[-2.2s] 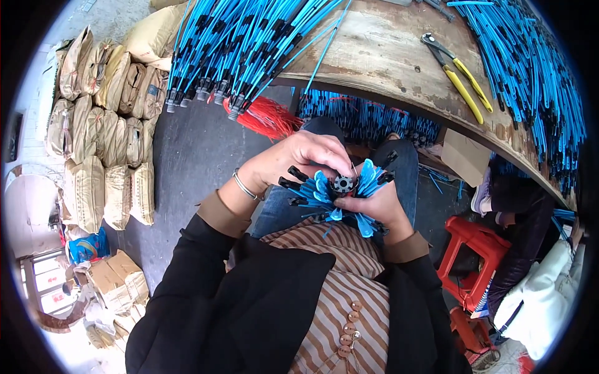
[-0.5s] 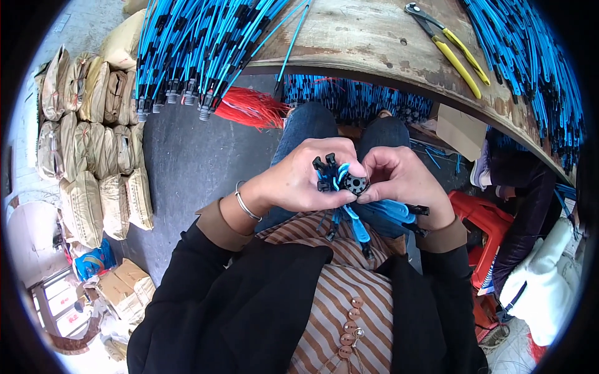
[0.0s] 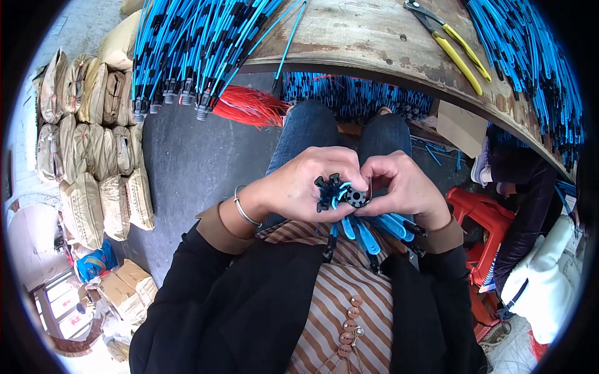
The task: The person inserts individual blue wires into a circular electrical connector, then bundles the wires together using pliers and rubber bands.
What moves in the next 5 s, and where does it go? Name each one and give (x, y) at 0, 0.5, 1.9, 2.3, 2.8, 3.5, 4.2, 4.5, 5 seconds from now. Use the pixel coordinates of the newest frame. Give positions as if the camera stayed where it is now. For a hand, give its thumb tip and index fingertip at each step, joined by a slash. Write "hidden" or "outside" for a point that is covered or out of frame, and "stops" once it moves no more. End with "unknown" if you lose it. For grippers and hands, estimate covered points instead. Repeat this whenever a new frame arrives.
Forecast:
blue rib assembly with round hub: (354, 198) (352, 193) (342, 179) (341, 174) (334, 174) (334, 172) (334, 172) (339, 172) (350, 172)
left hand: (351, 204)/(367, 185) (344, 203)/(369, 180) (335, 199)/(332, 166) (344, 188)/(327, 157) (341, 188)/(331, 159) (348, 189)/(345, 163) (350, 186)/(345, 157) (355, 183)/(347, 155) (360, 183)/(357, 155)
right hand: (359, 211)/(363, 191) (356, 206)/(363, 183) (339, 190)/(344, 138) (341, 186)/(350, 132) (348, 186)/(349, 164) (346, 183)/(348, 172) (353, 180)/(358, 174) (365, 173)/(364, 162) (375, 184)/(373, 174)

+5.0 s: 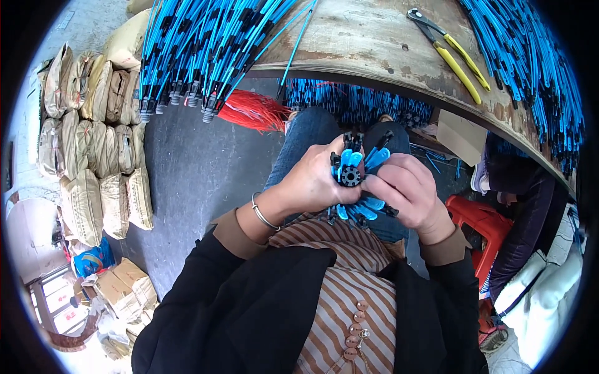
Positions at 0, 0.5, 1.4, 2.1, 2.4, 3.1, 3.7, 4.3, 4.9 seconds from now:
blue rib assembly with round hub: (350, 178) (360, 188) (335, 171) (354, 176) (358, 175) (355, 166) (351, 184) (349, 176) (347, 171)
yellow-handled pliers: (447, 51) (447, 51) (503, 96) (430, 191) (428, 189) (402, 180) (385, 225) (391, 213) (397, 207)
left hand: (360, 189)/(358, 161) (367, 196)/(366, 168) (351, 188)/(346, 171) (367, 202)/(369, 177) (371, 199)/(372, 173) (370, 188)/(366, 161) (352, 217)/(370, 191) (358, 209)/(368, 183) (357, 206)/(368, 178)
right hand: (374, 190)/(372, 180) (375, 194)/(381, 186) (485, 110)/(482, 74) (439, 179)/(429, 188) (435, 185)/(420, 189) (412, 187)/(411, 176) (395, 263)/(372, 228) (402, 249)/(385, 215) (405, 249)/(392, 205)

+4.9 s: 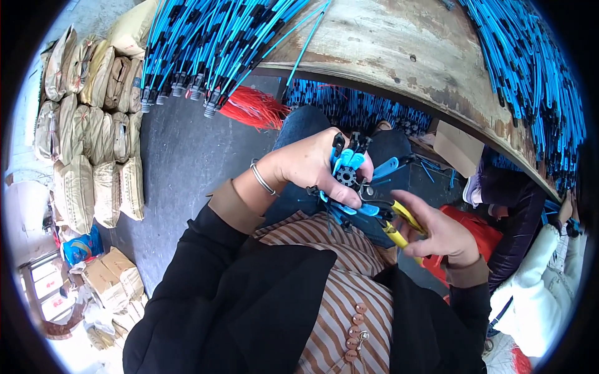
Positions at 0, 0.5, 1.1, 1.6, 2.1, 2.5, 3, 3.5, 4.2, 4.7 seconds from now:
blue rib assembly with round hub: (345, 177) (348, 189) (349, 178) (340, 185) (339, 167) (343, 190) (333, 187) (339, 191) (344, 192) (343, 196)
yellow-handled pliers: (392, 215) (378, 231) (390, 207) (376, 224) (378, 207) (399, 217) (390, 216) (395, 218) (389, 222) (394, 225)
left hand: (353, 211)/(366, 185) (348, 218)/(363, 196) (359, 207)/(362, 180) (346, 216)/(358, 191) (353, 195)/(351, 169) (353, 219)/(361, 194) (349, 211)/(354, 191) (352, 215)/(356, 193) (355, 223)/(363, 194) (354, 225)/(359, 194)
right hand: (398, 257)/(387, 212) (391, 268)/(365, 235) (404, 232)/(399, 191) (393, 263)/(366, 221) (383, 219)/(383, 196) (414, 244)/(406, 216) (409, 240)/(402, 215) (409, 241)/(403, 217) (407, 248)/(401, 212) (420, 245)/(407, 208)

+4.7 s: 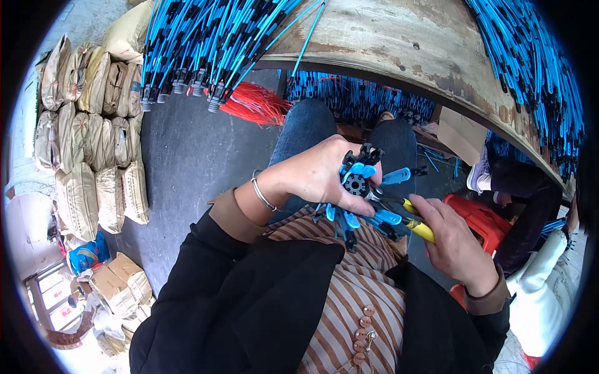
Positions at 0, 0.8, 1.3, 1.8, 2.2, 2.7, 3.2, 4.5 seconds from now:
blue rib assembly with round hub: (355, 185) (358, 186) (356, 188) (353, 174) (363, 158) outside hidden hidden
yellow-handled pliers: (406, 213) (409, 217) (409, 224) (401, 208) (415, 201) (454, 66) (429, 35) (443, 49)
left hand: (367, 214)/(371, 183) (367, 213)/(376, 186) (370, 214)/(372, 195) (371, 203)/(370, 175) (379, 185)/(373, 157) outside unknown
right hand: (432, 232)/(418, 196) (423, 240)/(411, 208) (422, 245)/(410, 220) (412, 233)/(406, 211) (419, 222)/(419, 210) (469, 97)/(477, 65) (432, 63)/(435, 47) (271, 169)/(273, 166)

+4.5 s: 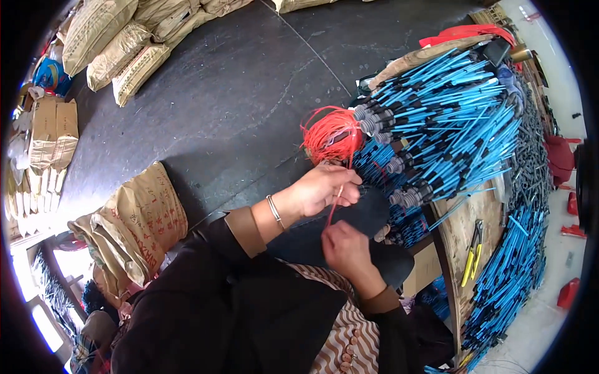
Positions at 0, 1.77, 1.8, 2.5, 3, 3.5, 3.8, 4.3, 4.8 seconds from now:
bundle of blue rib assemblies: (440, 126) (440, 126) (440, 126) (449, 161) (440, 153) (538, 134) (529, 145) (555, 221) (532, 226)
red plastic tie string: (337, 198) (470, 141) (470, 139) (448, 158) (444, 151) (494, 217) (488, 222) (493, 275) (461, 306)
left hand: (342, 168)/(349, 173) (446, 83)/(433, 83) (444, 78)/(431, 78) (439, 102)/(434, 113) (425, 110)/(427, 120) (501, 73)/(510, 84) (499, 93)/(507, 106) (558, 150)/(556, 161) (504, 195)/(527, 208)
right hand: (329, 229)/(333, 229) (488, 199)/(482, 203) (487, 199)/(480, 203) (462, 186)/(453, 188) (463, 173)/(450, 172) (537, 197)/(524, 183) (539, 207)/(523, 199) (547, 264)/(535, 248) (516, 270)/(501, 260)

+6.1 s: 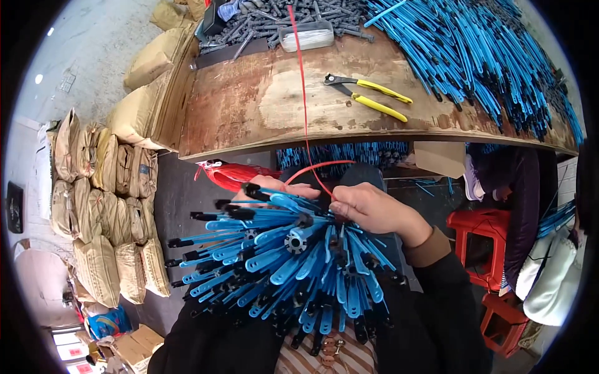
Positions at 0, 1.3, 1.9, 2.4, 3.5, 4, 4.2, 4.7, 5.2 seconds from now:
bundle of blue rib assemblies: (290, 257) (309, 256) (310, 247) (303, 254) (362, 205) (324, 231) (337, 223) (338, 218) (347, 222)
red plastic tie string: (316, 173) (330, 184) (353, 165) (353, 211) (341, 152) (273, 273) (276, 266) (283, 246) (251, 200)
left hand: (292, 179)/(306, 192) (319, 193)/(331, 177) (304, 183)/(307, 158) (258, 166)/(275, 189) (316, 133)/(315, 142) (314, 190)/(304, 190) (319, 189)/(312, 190) (300, 166)/(303, 176) (278, 178)/(284, 197)
right hand: (332, 209)/(344, 208) (336, 172)/(329, 182) (397, 147)/(384, 162) (450, 219)/(436, 232) (347, 278)/(352, 274) (310, 302)/(319, 298) (295, 268)/(305, 266) (295, 237)/(299, 235) (298, 235)/(302, 235)

